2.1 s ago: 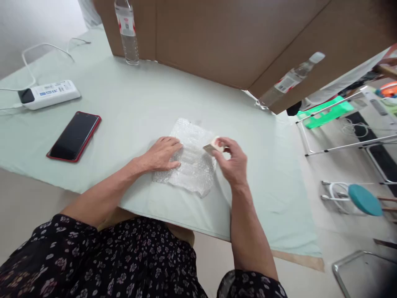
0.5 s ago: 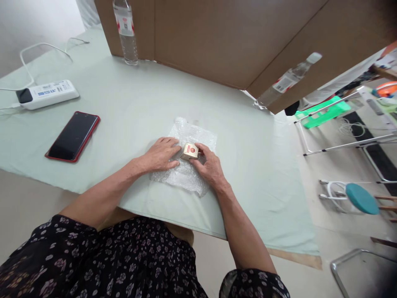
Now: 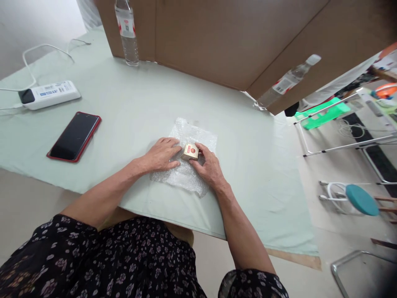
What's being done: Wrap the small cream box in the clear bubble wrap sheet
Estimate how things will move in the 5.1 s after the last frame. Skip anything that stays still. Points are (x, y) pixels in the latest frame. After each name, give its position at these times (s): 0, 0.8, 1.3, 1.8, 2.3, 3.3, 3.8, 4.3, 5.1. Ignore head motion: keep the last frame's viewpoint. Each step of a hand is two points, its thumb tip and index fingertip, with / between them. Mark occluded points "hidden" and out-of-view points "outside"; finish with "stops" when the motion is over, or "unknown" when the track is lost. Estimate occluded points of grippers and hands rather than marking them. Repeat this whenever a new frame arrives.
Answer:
clear bubble wrap sheet: (186, 157) (186, 157) (186, 157) (186, 157) (186, 157) (186, 157) (186, 157) (186, 157) (190, 144)
left hand: (177, 162)/(179, 152) (177, 161)/(180, 152) (173, 152)/(173, 143) (173, 151)/(174, 145) (173, 151)/(174, 145) (173, 157)/(182, 152) (170, 154)/(180, 152) (169, 147)/(178, 144) (183, 152)/(181, 153)
right hand: (191, 160)/(193, 143) (191, 160)/(193, 144) (191, 160)/(193, 144) (191, 160)/(193, 144) (192, 160)/(193, 144) (189, 161)/(190, 147) (188, 162)/(189, 149) (184, 185)/(185, 173) (189, 164)/(193, 156)

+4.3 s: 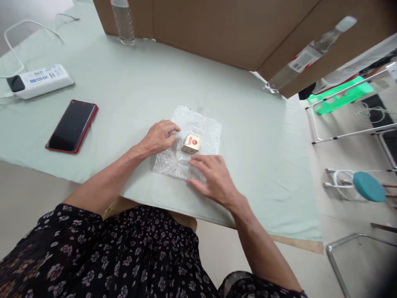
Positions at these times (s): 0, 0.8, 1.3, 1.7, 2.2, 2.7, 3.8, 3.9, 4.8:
clear bubble wrap sheet: (189, 145) (194, 132) (196, 133) (196, 134) (195, 131) (191, 131) (200, 132) (202, 132) (203, 134)
left hand: (172, 136)/(181, 133) (186, 141)/(184, 142) (190, 137)/(183, 140) (189, 138)/(183, 140) (186, 136)/(180, 138) (173, 134)/(163, 127) (186, 134)/(184, 133) (190, 133)/(187, 135) (190, 141)/(195, 140)
right hand: (188, 175)/(188, 163) (193, 153)/(197, 145) (203, 139)/(205, 144) (211, 139)/(211, 139) (196, 146)/(192, 140) (192, 148)/(190, 140) (193, 148)/(189, 137) (192, 148)/(189, 137) (197, 149)/(197, 142)

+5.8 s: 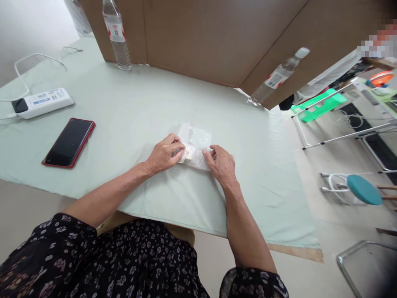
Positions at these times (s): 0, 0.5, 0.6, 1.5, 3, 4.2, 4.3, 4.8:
left hand: (182, 150)/(185, 151) (182, 151)/(185, 151) (182, 151)/(185, 151) (183, 153)/(187, 152) (184, 156)/(188, 152) (184, 156)/(187, 153) (185, 157)/(188, 153) (187, 157)/(185, 161)
right hand: (204, 151)/(207, 148) (202, 154)/(204, 148) (201, 154)/(206, 146) (195, 150)/(199, 138) (196, 161)/(198, 161) (207, 152)/(208, 150) (203, 161)/(205, 161) (189, 156)/(186, 158)

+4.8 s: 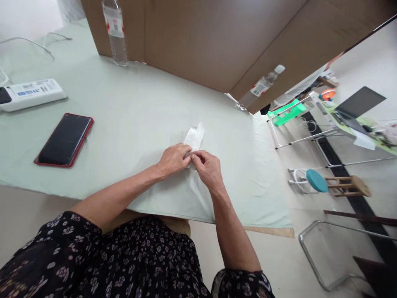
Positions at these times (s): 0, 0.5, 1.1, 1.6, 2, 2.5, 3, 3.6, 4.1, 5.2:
clear bubble wrap sheet: (194, 143) (192, 143) (193, 148) (193, 147) (193, 152) (191, 161) (190, 153) (190, 150) (190, 153) (191, 155)
left hand: (190, 156)/(188, 159) (195, 156)/(192, 150) (190, 161)/(193, 140) (188, 160)/(194, 157) (189, 160)/(189, 149) (186, 159)/(188, 154) (189, 158)/(185, 154) (191, 157)/(185, 142) (190, 149)/(191, 149) (189, 149)/(188, 153)
right hand: (193, 155)/(189, 157) (191, 164)/(185, 154) (200, 150)/(201, 148) (190, 142)/(197, 146) (196, 142)/(194, 142) (186, 170)/(187, 155) (192, 151)/(188, 150) (197, 152)/(192, 147) (196, 152)/(191, 151) (196, 154)/(192, 153)

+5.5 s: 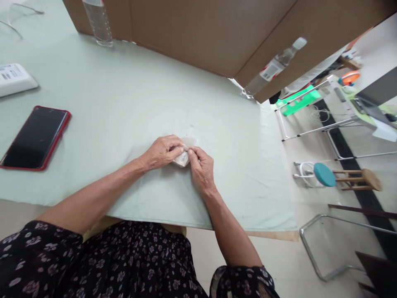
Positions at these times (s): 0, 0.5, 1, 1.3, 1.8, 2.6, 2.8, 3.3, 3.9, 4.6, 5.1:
small cream box with red logo: (181, 157) (183, 157) (183, 157) (183, 156) (181, 160) (183, 159) (182, 158) (176, 155) (176, 154) (174, 154) (169, 168)
clear bubble wrap sheet: (184, 153) (186, 151) (184, 153) (183, 151) (182, 157) (182, 157) (182, 156) (176, 154) (176, 152) (174, 151) (168, 167)
left hand: (183, 149)/(184, 154) (182, 150)/(183, 151) (182, 150)/(182, 150) (181, 149)/(182, 133) (185, 161)/(188, 154) (186, 156)/(187, 157) (186, 152)/(186, 156) (178, 148)/(182, 147) (173, 150)/(180, 144) (173, 155)/(178, 143) (159, 171)/(160, 150)
right hand: (189, 151)/(184, 150) (197, 145)/(195, 142) (189, 149)/(187, 148) (176, 169)/(184, 148) (189, 158)/(187, 151) (191, 150)/(187, 150) (190, 151)/(183, 149) (180, 159)/(179, 151) (174, 159)/(174, 150) (169, 161)/(169, 150) (163, 177)/(171, 156)

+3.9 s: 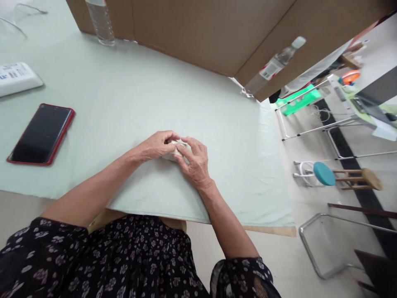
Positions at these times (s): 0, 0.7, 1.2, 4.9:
small cream box with red logo: (177, 151) (175, 151) (170, 165) (179, 155)
clear bubble wrap sheet: (177, 149) (175, 149) (169, 164) (175, 154)
left hand: (174, 147)/(181, 141) (174, 152)/(179, 140) (160, 167)/(162, 147) unknown
right hand: (175, 155)/(175, 147) (170, 157)/(170, 147) (165, 173)/(172, 153) (175, 163)/(180, 142)

